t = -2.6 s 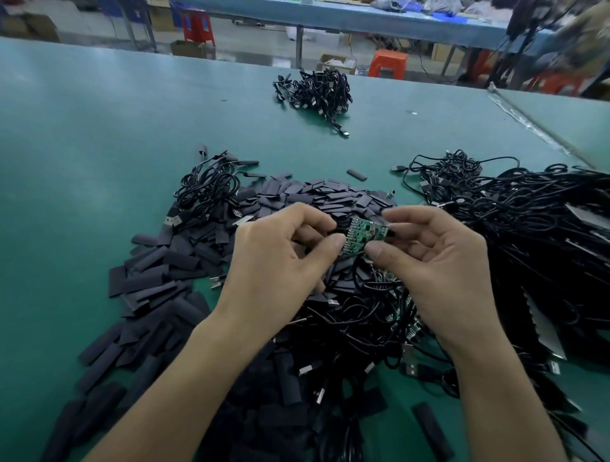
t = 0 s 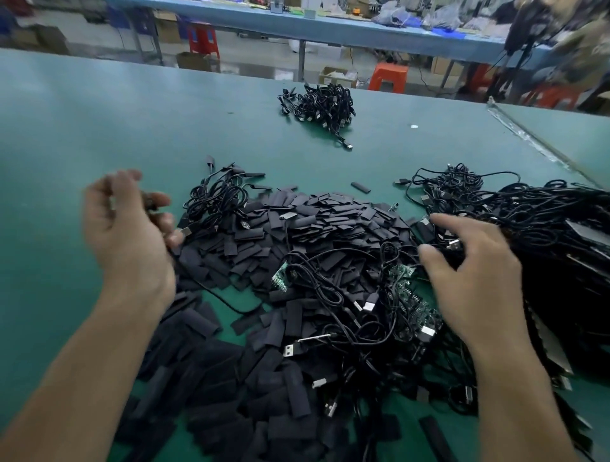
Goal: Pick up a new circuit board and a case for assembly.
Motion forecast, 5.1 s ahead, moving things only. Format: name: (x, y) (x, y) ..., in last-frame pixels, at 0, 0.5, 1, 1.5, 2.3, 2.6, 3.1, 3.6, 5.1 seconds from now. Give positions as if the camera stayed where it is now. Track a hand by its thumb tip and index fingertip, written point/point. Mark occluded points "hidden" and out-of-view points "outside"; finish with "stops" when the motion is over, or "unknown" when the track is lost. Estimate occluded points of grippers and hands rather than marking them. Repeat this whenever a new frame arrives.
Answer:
green circuit board with black cable: (143, 205) (107, 209) (68, 213) (294, 236) (250, 200) (276, 215) (352, 279) (252, 262) (274, 216)
right hand: (422, 247)/(432, 209) (335, 266)/(331, 247) (379, 282)/(377, 240) (353, 299)/(364, 286) (377, 282)/(382, 265) (332, 267)/(325, 270) (336, 243)/(336, 245) (448, 219)/(442, 225) (365, 263)/(372, 252)

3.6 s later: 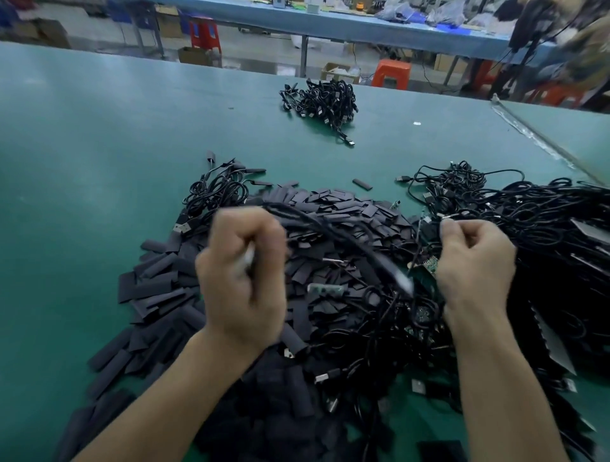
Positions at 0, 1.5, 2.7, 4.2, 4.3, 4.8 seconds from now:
green circuit board with black cable: (250, 257) (274, 211) (316, 254) (319, 280) (319, 281) (319, 289)
flat black sleeve case: hidden (373, 262) (350, 272) (352, 278) (351, 279) (348, 288)
left hand: (281, 215)/(284, 235) (279, 221)/(292, 261) (311, 260)/(313, 294) (309, 281)/(290, 314) (307, 284)/(288, 312) (308, 290)/(283, 312)
right hand: (451, 216)/(445, 222) (365, 260)/(373, 249) (329, 283)/(335, 256) (338, 297)/(341, 275) (337, 297)/(339, 278) (335, 307)/(330, 278)

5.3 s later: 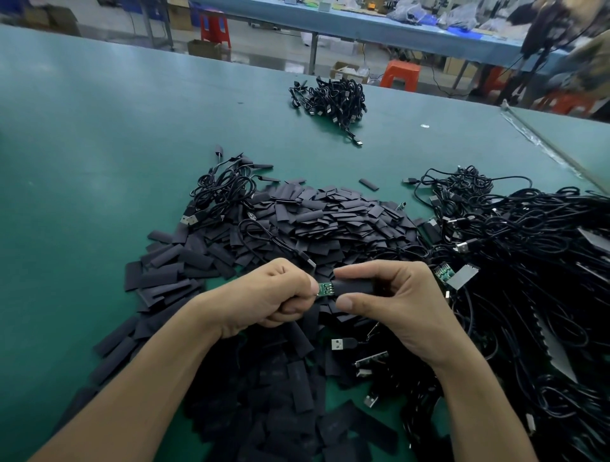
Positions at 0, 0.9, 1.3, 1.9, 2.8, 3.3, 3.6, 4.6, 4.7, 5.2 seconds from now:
green circuit board with black cable: (325, 289) (330, 277) (329, 273) (324, 276) (324, 281) (320, 283) (321, 284) (321, 284) (323, 284) (328, 267)
flat black sleeve case: (355, 287) (355, 279) (354, 273) (353, 274) (350, 281) (346, 284) (343, 286) (340, 286) (341, 286) (334, 265)
left hand: (319, 293)/(285, 304) (331, 270)/(312, 284) (326, 275)/(322, 281) (312, 277)/(326, 274) (317, 286)/(320, 277) (313, 284)/(313, 274) (313, 285)/(312, 273) (310, 288)/(314, 275) (309, 288)/(315, 272) (310, 277)/(315, 260)
right hand: (339, 307)/(334, 274) (335, 292)/(338, 267) (337, 286)/(343, 253) (340, 286)/(348, 260) (331, 294)/(333, 275) (330, 295)/(333, 275) (328, 295)/(328, 277) (325, 293)/(325, 276) (326, 291)/(325, 273) (339, 277)/(345, 246)

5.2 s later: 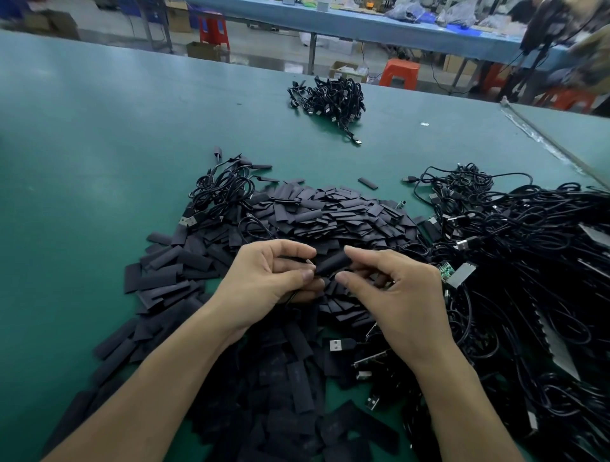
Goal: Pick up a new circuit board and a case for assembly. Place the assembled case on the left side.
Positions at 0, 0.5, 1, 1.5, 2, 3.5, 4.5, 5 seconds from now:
green circuit board with black cable: (326, 267) (328, 271) (317, 116) (265, 166) stops
flat black sleeve case: (333, 264) (334, 270) (323, 113) (270, 164) stops
green circuit board with black cable: (446, 271) (446, 271) (446, 271) (446, 271) (432, 270) (375, 257) (373, 275) (361, 269)
green circuit board with black cable: hidden hidden hidden hidden hidden (365, 255) (360, 276) (354, 267)
left hand: (309, 277)/(314, 260) (314, 281)/(313, 262) (273, 155)/(285, 197) (255, 159)/(252, 156) (401, 283)/(399, 264) (374, 259)/(371, 265) (375, 258)/(367, 261) (363, 249)/(362, 254)
right hand: (338, 277)/(344, 245) (340, 272)/(344, 261) (390, 241)/(397, 230) (440, 286)/(456, 254) (435, 260)/(432, 247) (379, 252)/(360, 264) (375, 250)/(364, 258) (364, 242)/(348, 251)

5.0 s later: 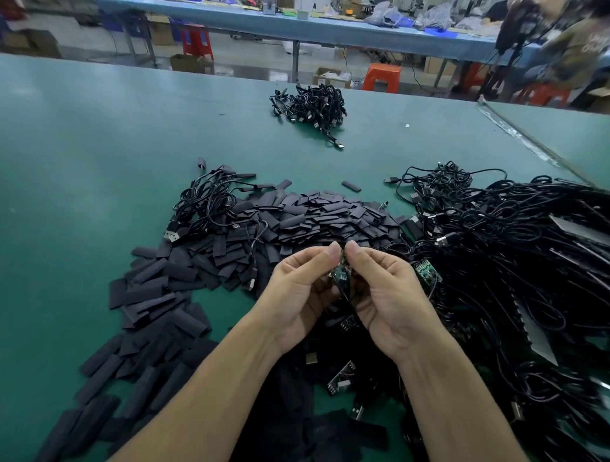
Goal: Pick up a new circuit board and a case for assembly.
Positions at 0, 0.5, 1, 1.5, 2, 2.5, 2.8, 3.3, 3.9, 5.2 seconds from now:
green circuit board with black cable: (342, 271) (418, 238) (418, 197) (418, 147) (418, 82) (418, 99) (348, 132) (568, 172) (329, 213) (305, 228)
green circuit board with black cable: (336, 271) (324, 244) (326, 112) (333, 138) (352, 237) (316, 242) (247, 227) (350, 276) stops
left hand: (343, 253)/(345, 257) (319, 220)/(332, 235) (308, 48)/(326, 74) (333, 101)/(336, 126) (350, 248)/(346, 265) (344, 247)/(342, 255) (267, 213)/(267, 223) (340, 324)/(341, 316) (281, 239)/(305, 243) (286, 228)/(299, 243)
right hand: (344, 245)/(330, 255) (430, 213)/(412, 225) (442, 213)/(451, 194) (323, 248)/(335, 249) (394, 208)/(384, 220) (366, 229)/(359, 235) (363, 250)/(351, 266) (494, 192)/(480, 195) (343, 250)/(342, 265) (334, 217)/(343, 215)

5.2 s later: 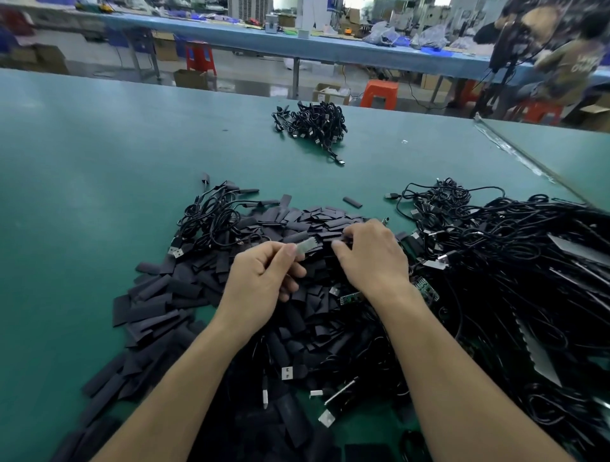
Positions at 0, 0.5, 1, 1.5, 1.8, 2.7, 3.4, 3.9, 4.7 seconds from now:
green circuit board with black cable: (307, 246) (308, 257) (319, 265) (316, 269) (314, 276) (314, 278) (311, 284) (312, 293) (311, 290)
flat black sleeve case: hidden (338, 246) (329, 285) (336, 286) (345, 281) (345, 286) (340, 290) (336, 293) (333, 292)
left hand: (288, 246)/(301, 261) (297, 268)/(297, 264) (311, 277)/(308, 273) (308, 279)/(306, 274) (296, 279)/(304, 269) (295, 279)/(308, 270) (294, 283)/(306, 276) (311, 293)/(323, 280) (305, 289)/(306, 287)
right hand: (336, 235)/(344, 232) (344, 249)/(343, 263) (317, 293)/(321, 283) (320, 293)/(324, 269) (327, 291)/(335, 267) (326, 294)/(331, 272) (321, 301)/(327, 276) (320, 303)/(321, 275) (316, 302)/(325, 279)

